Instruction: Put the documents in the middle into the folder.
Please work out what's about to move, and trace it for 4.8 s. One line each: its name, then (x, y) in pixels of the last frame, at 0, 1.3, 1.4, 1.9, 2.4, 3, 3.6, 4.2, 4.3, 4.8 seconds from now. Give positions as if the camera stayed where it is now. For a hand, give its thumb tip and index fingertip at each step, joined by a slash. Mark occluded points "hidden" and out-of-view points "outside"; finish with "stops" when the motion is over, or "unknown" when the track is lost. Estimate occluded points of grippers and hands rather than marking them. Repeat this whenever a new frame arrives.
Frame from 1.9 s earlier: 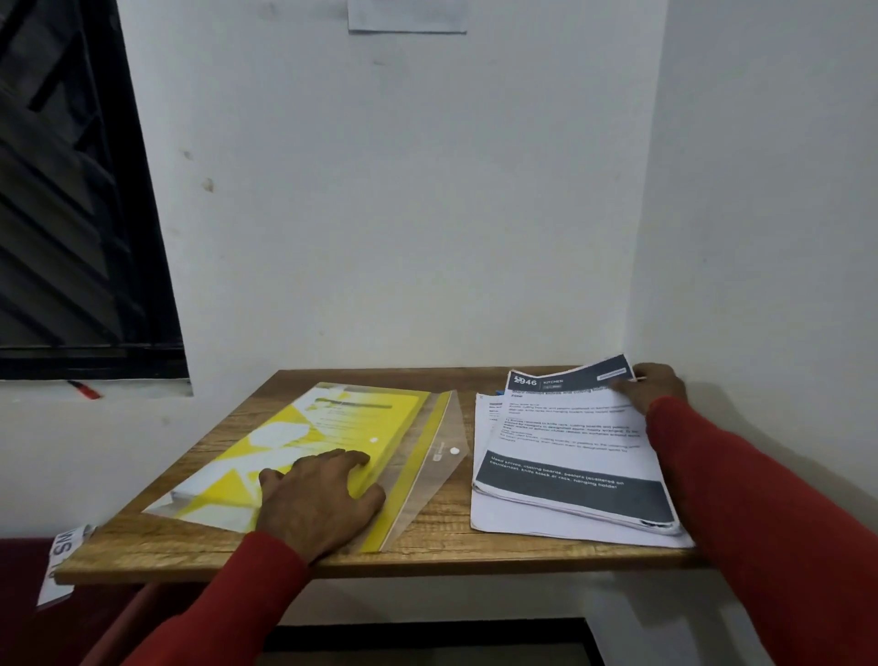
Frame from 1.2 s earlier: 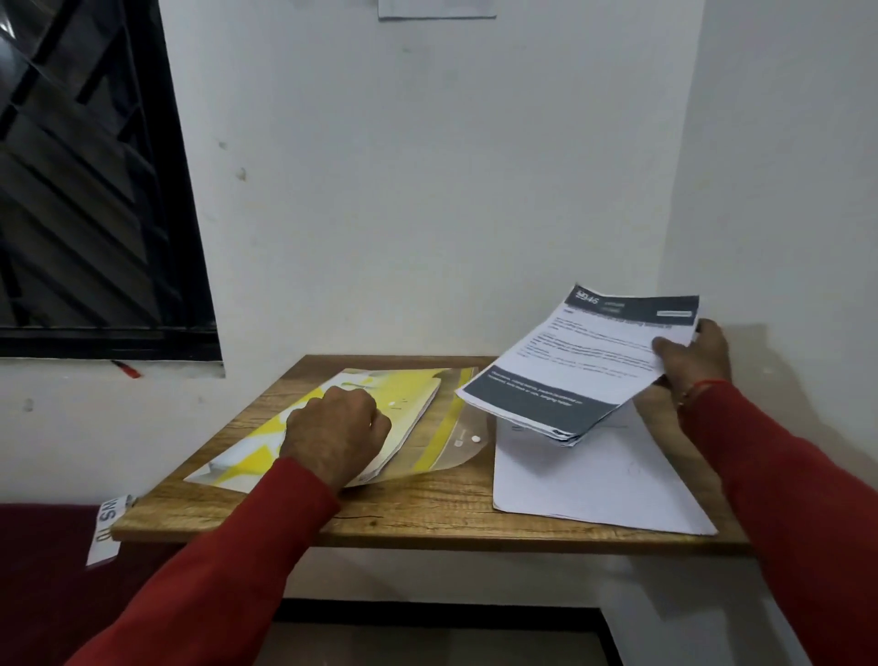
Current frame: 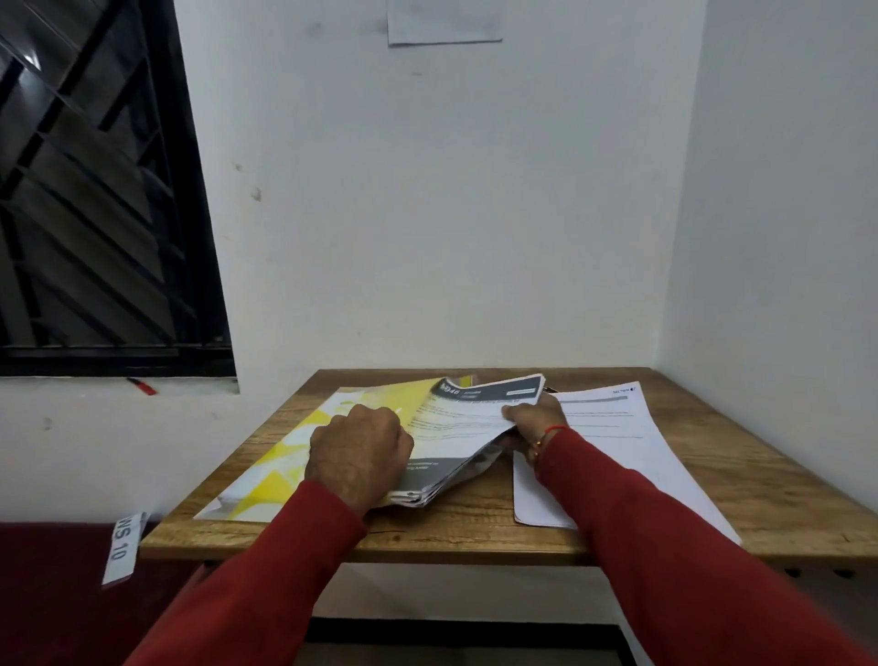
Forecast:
yellow translucent plastic folder: (343, 445) (371, 462) (372, 463) (373, 470) (372, 472) (377, 472) (375, 467) (382, 465) stops
documents with dark gray bands: (450, 431) (414, 451) (426, 449) (424, 462) (375, 464) (396, 464) (378, 461) (374, 457) (373, 456) (367, 453)
left hand: (398, 421)/(386, 433) (307, 433)/(301, 439) (310, 444)/(300, 441) (305, 437)/(305, 441) (296, 428)/(301, 442) (292, 450)/(305, 443) (299, 445)/(305, 446) stops
right hand: (499, 415)/(500, 401) (478, 437)/(472, 434) (495, 430)/(496, 428) (474, 436)/(500, 420) (455, 452)/(456, 445) (469, 459)/(472, 441) (456, 442)/(461, 429) (478, 436)/(470, 413) (475, 434)/(469, 409) (490, 409)/(496, 390)

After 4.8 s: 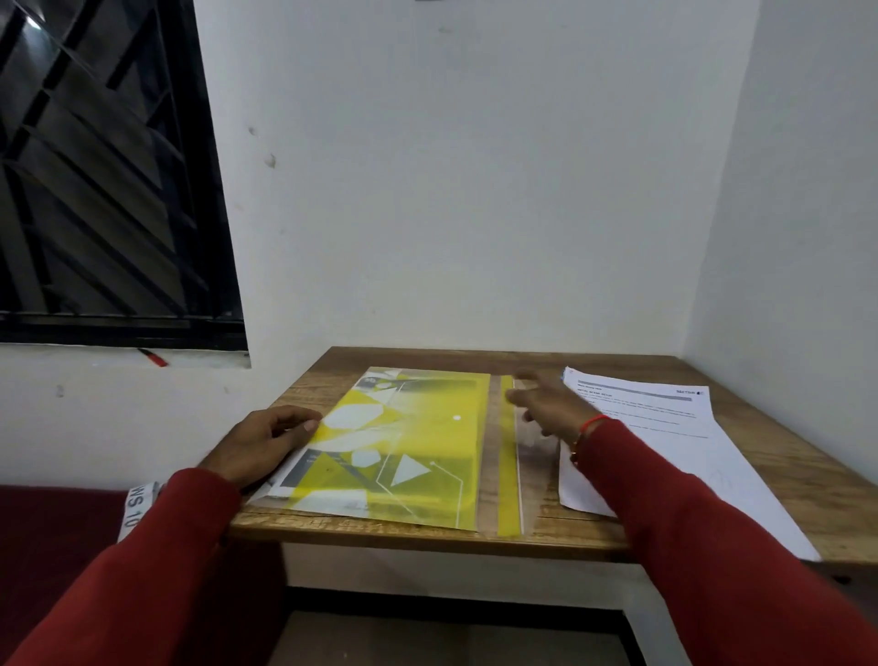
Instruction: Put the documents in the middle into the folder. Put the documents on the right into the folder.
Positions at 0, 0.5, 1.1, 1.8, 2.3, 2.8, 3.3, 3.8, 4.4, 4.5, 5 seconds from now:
white printed documents: (661, 452) (661, 452) (699, 439) (626, 450) (511, 420) (447, 436) (398, 433) stops
left hand: (315, 424)/(322, 421) (495, 426)/(500, 425) (499, 454)/(457, 423) (448, 395)/(439, 393) (447, 412)/(442, 412) (321, 384)/(320, 421) (312, 385)/(329, 419) (316, 386)/(333, 420) (317, 385)/(334, 418) (318, 385)/(333, 418) (329, 394)/(335, 413)
right hand: (515, 394)/(521, 374) (655, 431)/(695, 419) (722, 400)/(716, 378) (630, 408)/(614, 396) (549, 398)/(545, 400) (512, 423)/(502, 419) (495, 417)/(474, 407) (491, 420)/(475, 409) (492, 418)/(477, 407) (488, 418)/(473, 407) (502, 393)/(487, 385)

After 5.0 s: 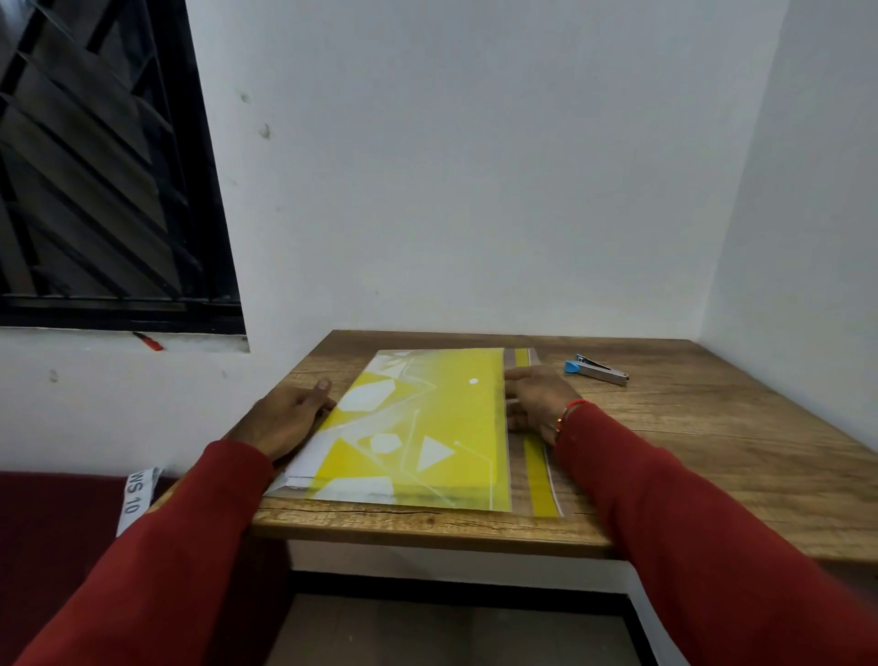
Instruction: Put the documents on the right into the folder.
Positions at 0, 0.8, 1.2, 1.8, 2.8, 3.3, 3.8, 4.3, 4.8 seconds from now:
yellow translucent plastic folder: (417, 422) (426, 428) (445, 431) (434, 432) (434, 432) (434, 432) (433, 432) (417, 419) (376, 389)
left hand: (331, 381)/(338, 400) (420, 386)/(414, 383) (471, 413)/(472, 400) (480, 419)/(483, 404) (467, 415)/(479, 398) (456, 408)/(473, 392) (449, 399)/(470, 393) (457, 406)/(446, 378) (392, 415)/(393, 390)
right hand: (516, 379)/(500, 371) (496, 369)/(486, 364) (543, 400)/(565, 410) (500, 368)/(497, 390) (512, 404)/(480, 402) (516, 404)/(475, 408) (527, 395)/(486, 379) (481, 415)/(473, 413) (425, 435)/(419, 398)

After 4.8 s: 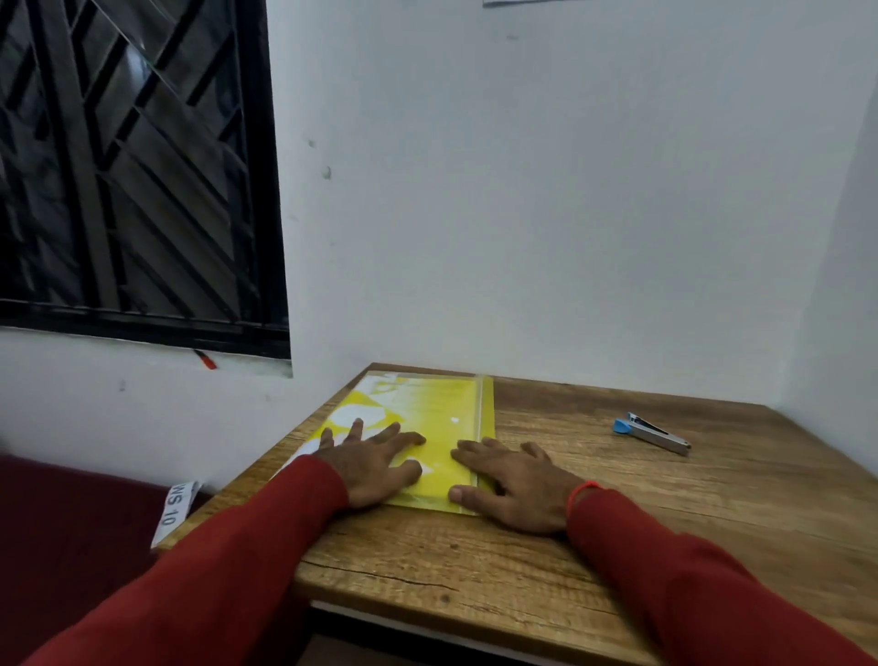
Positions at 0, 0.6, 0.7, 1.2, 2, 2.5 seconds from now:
yellow translucent plastic folder: (403, 434) (398, 413) stops
silver and blue stapler: (652, 434) (652, 434) (652, 434) (651, 432) (578, 419) (577, 415)
left hand: (418, 463)/(423, 434) (407, 438)/(412, 417) (410, 436)/(414, 415) (470, 439)/(470, 431) (469, 437)/(469, 436) (459, 413)/(451, 409)
right hand: (450, 490)/(449, 446) (443, 440)/(442, 418) (460, 438)/(457, 419) (674, 445)/(666, 435) (558, 432)/(579, 391) (559, 409)/(549, 393)

